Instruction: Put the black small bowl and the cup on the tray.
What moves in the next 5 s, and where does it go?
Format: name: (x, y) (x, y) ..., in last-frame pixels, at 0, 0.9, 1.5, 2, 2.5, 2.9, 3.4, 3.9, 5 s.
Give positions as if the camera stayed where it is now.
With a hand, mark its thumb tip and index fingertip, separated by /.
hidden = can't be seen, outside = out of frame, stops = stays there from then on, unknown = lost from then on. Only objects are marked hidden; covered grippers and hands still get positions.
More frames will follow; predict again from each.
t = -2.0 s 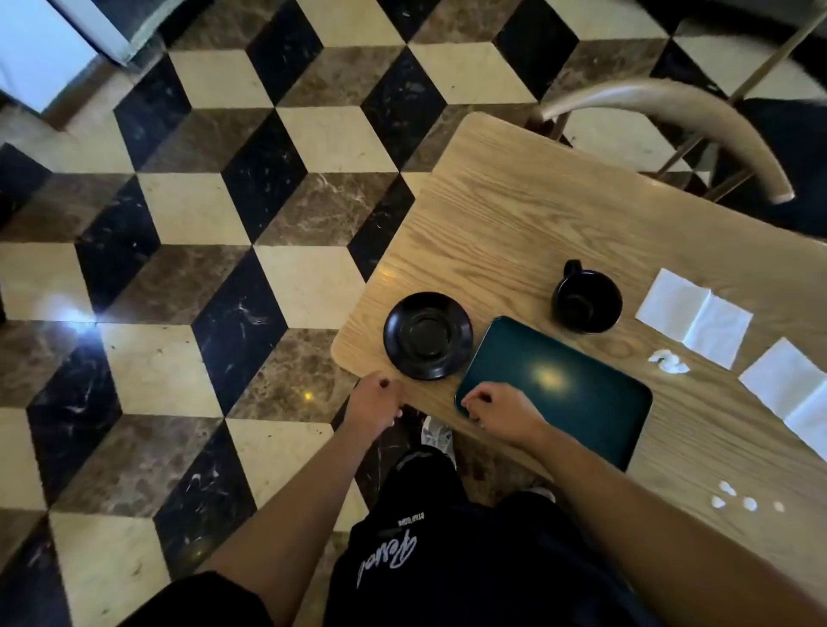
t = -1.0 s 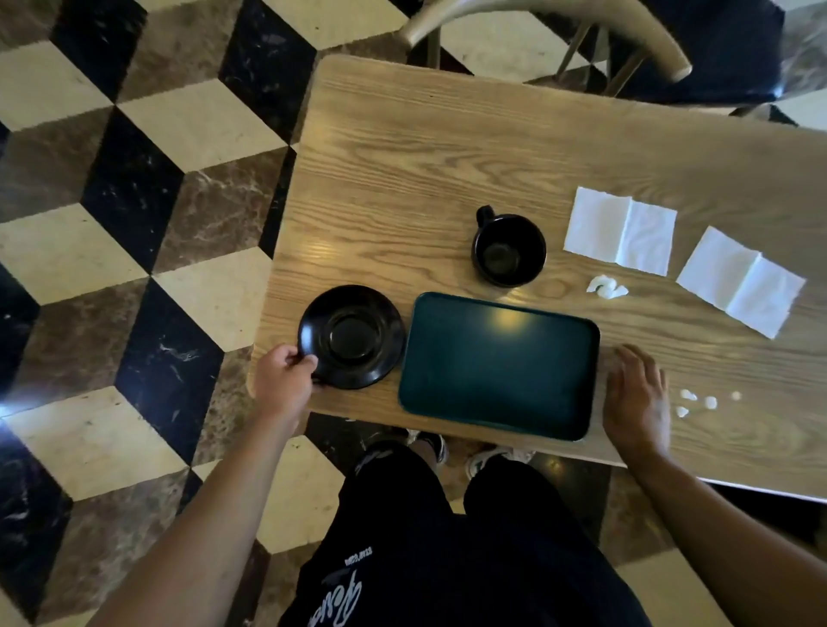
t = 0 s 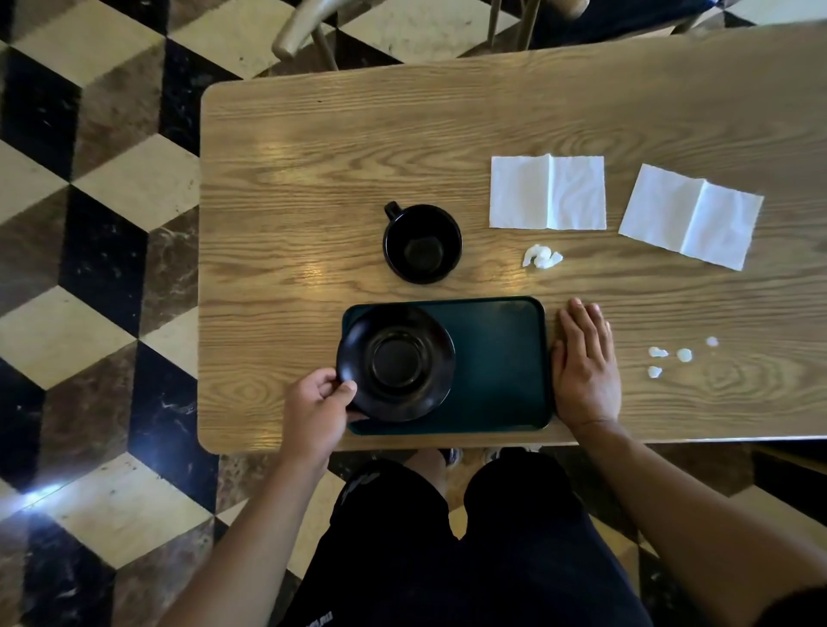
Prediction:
black cup: (421, 243) (421, 243) (421, 243) (421, 243) (421, 243) (425, 245) (429, 244) (484, 298) (488, 332)
left hand: (350, 385)/(354, 380) (346, 373)/(345, 379) (342, 379)/(336, 376) (379, 309)/(339, 277) (448, 292)/(395, 206) (424, 293)/(412, 200) (413, 286)/(452, 203) (495, 350)/(494, 248) (505, 378)/(496, 284)

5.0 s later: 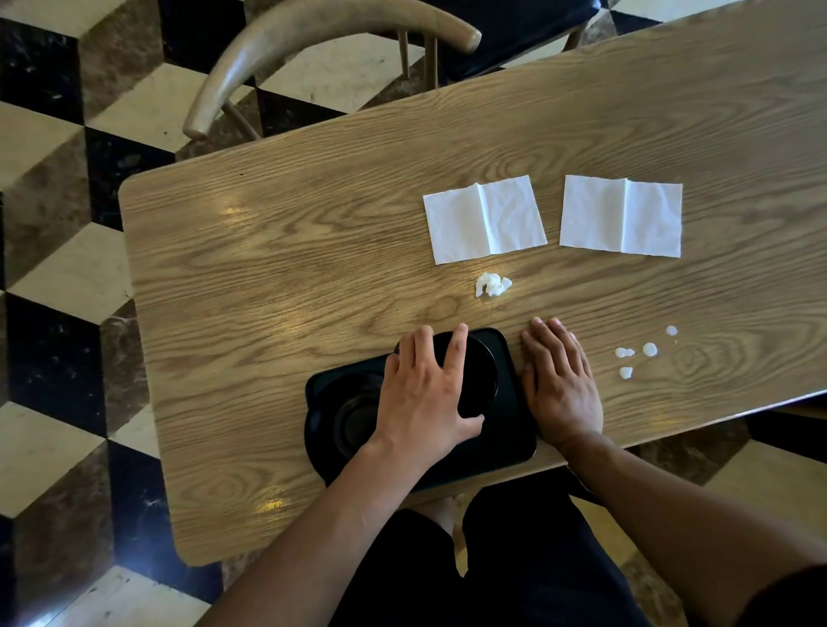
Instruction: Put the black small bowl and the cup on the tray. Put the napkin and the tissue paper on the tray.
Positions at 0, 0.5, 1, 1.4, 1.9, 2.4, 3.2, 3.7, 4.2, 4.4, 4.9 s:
white paper napkin: (485, 220) (485, 220) (485, 220) (485, 220) (485, 220) (485, 220) (521, 260) (487, 491) (488, 428) stops
left hand: (482, 417)/(453, 324) (473, 420)/(445, 327) (489, 406)/(432, 324) (383, 264)/(362, 230) (388, 266)/(376, 227) stops
right hand: (533, 364)/(533, 334) (533, 363)/(533, 333) (532, 364)/(532, 335) (532, 365)/(531, 334) (531, 366)/(532, 335) (485, 228)/(498, 228) (557, 290)/(562, 282) (506, 457)/(504, 456) (513, 418)/(517, 388) (503, 436)/(509, 408) (480, 451)/(515, 406)

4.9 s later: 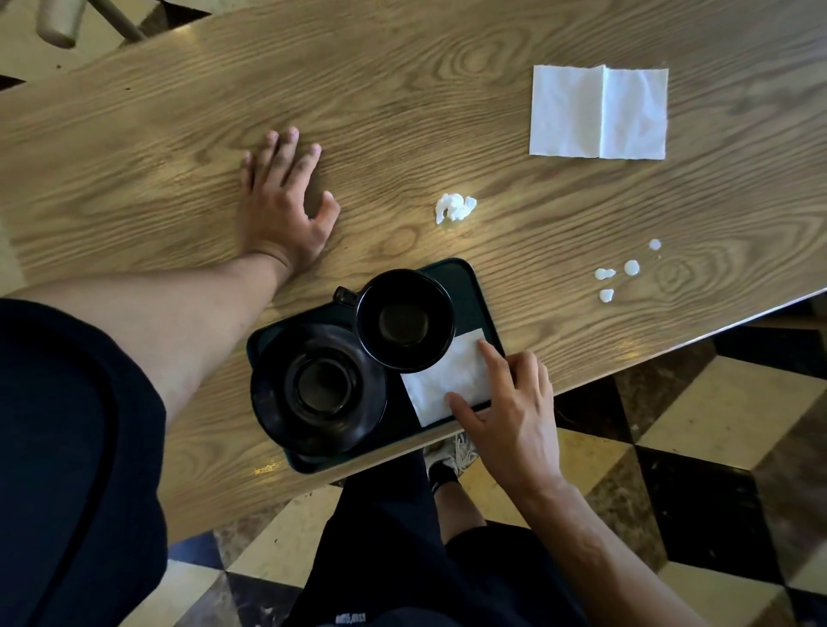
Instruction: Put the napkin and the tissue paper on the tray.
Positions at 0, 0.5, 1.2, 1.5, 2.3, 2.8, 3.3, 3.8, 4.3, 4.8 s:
white paper napkin: (600, 112) (600, 112) (585, 102) (549, 184) (445, 405) (439, 389) (443, 384) (450, 374) stops
small crumpled white tissue: (455, 207) (455, 207) (455, 207) (455, 207) (455, 207) (455, 207) (455, 207) (455, 207) (458, 206) (470, 287)
right hand: (451, 396)/(488, 343) (572, 188)/(575, 182) (610, 110)/(612, 117) (585, 202)/(593, 192) (456, 383)/(453, 376) (467, 355)/(462, 335) (484, 350)/(486, 331) (492, 339)/(495, 323) (438, 207)/(453, 180) (468, 297)/(476, 279)

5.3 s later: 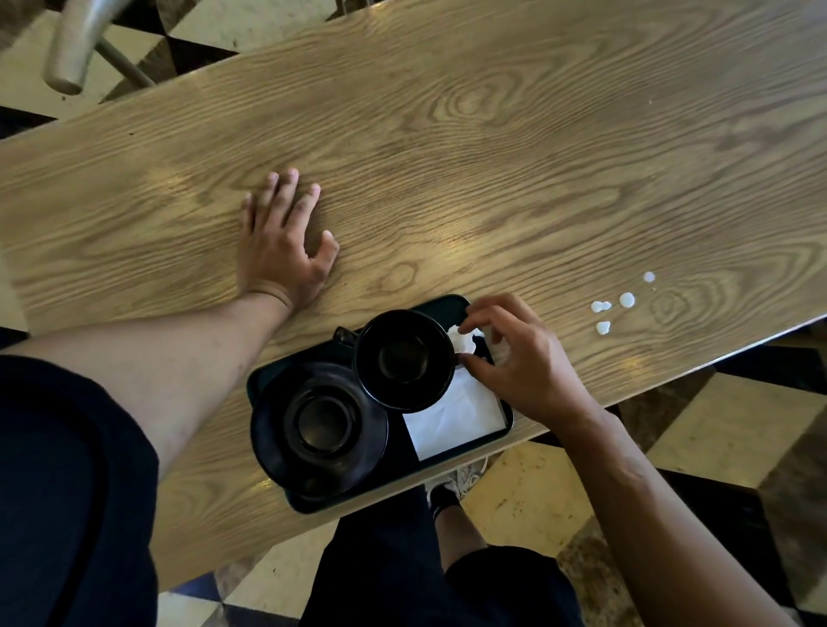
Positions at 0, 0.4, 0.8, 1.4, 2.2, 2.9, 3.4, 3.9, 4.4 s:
white paper napkin: (455, 414) (455, 414) (442, 419) (444, 418) (545, 340) (623, 278) (653, 261) (610, 293) (553, 346)
right hand: (469, 355)/(467, 332) (487, 384)/(482, 374) (466, 385)/(455, 363) (472, 383)/(465, 376) (585, 348)/(591, 338) (629, 292)/(622, 289) (654, 284)/(648, 264) (622, 309)/(611, 292) (579, 358)/(554, 350)

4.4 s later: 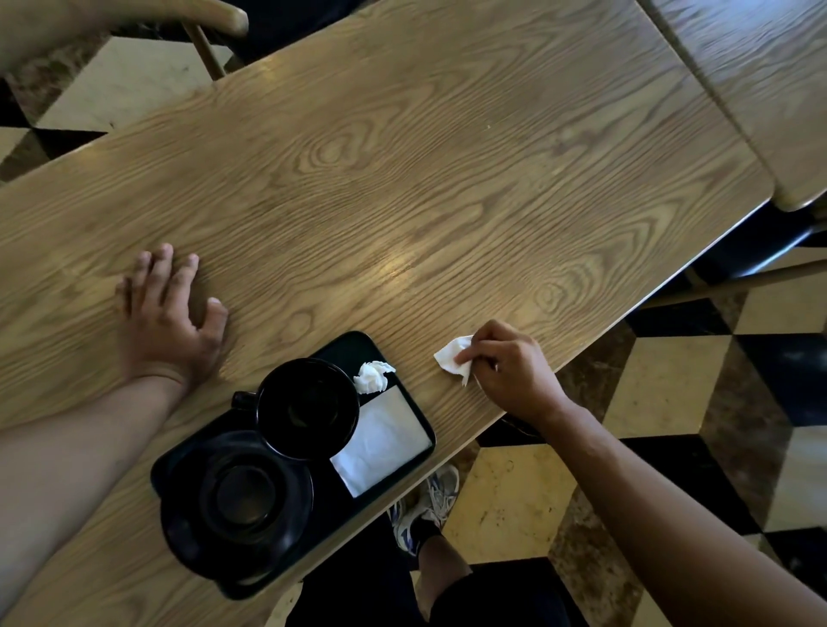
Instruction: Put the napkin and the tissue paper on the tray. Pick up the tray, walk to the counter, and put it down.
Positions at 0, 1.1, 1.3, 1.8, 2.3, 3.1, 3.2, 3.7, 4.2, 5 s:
white paper napkin: (455, 357) (473, 326) (475, 392) (448, 401) (459, 346) (335, 356) (337, 356) (355, 351) stops
left hand: (209, 300)/(183, 261) (210, 298)/(184, 260) (211, 299)/(183, 260) (208, 300)/(183, 259) (211, 300)/(185, 260) (212, 299)/(186, 260) (212, 299)/(187, 260) (213, 300)/(186, 261) (213, 303)/(193, 264) (111, 537)/(126, 509)
right hand: (484, 362)/(460, 360) (479, 343)/(470, 341) (492, 374)/(487, 372) (455, 409)/(451, 392) (463, 336)/(453, 332) (349, 348)/(331, 346) (350, 353)/(338, 353) (363, 327)/(350, 327) (422, 335)/(415, 309) (434, 389)/(435, 401)

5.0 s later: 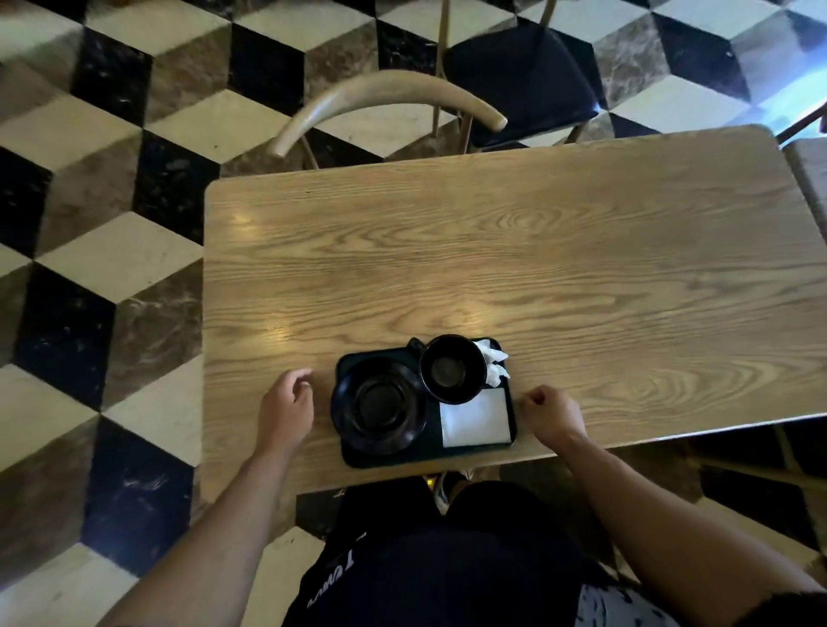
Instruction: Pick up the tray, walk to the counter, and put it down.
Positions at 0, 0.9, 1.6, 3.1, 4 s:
black shallow bowl (saucer): (379, 405) (379, 405) (379, 405) (323, 512) outside
black cup: (452, 370) (452, 370) (452, 370) (384, 448) outside
white paper napkin: (474, 419) (474, 419) (474, 419) (429, 483) (235, 621)
white paper napkin: (491, 353) (491, 353) (491, 353) (421, 406) (199, 544)
small crumpled white tissue: (496, 375) (496, 375) (496, 375) (432, 429) (214, 568)
dark green tray: (425, 403) (425, 403) (425, 403) (371, 493) outside
left hand: (306, 384)/(315, 375) (334, 451)/(343, 457) (330, 397)/(338, 401) (265, 532)/(285, 532) outside
right hand: (529, 405)/(525, 413) (526, 421)/(521, 432) (510, 388)/(496, 385) (449, 431)/(437, 422) (262, 539)/(262, 524)

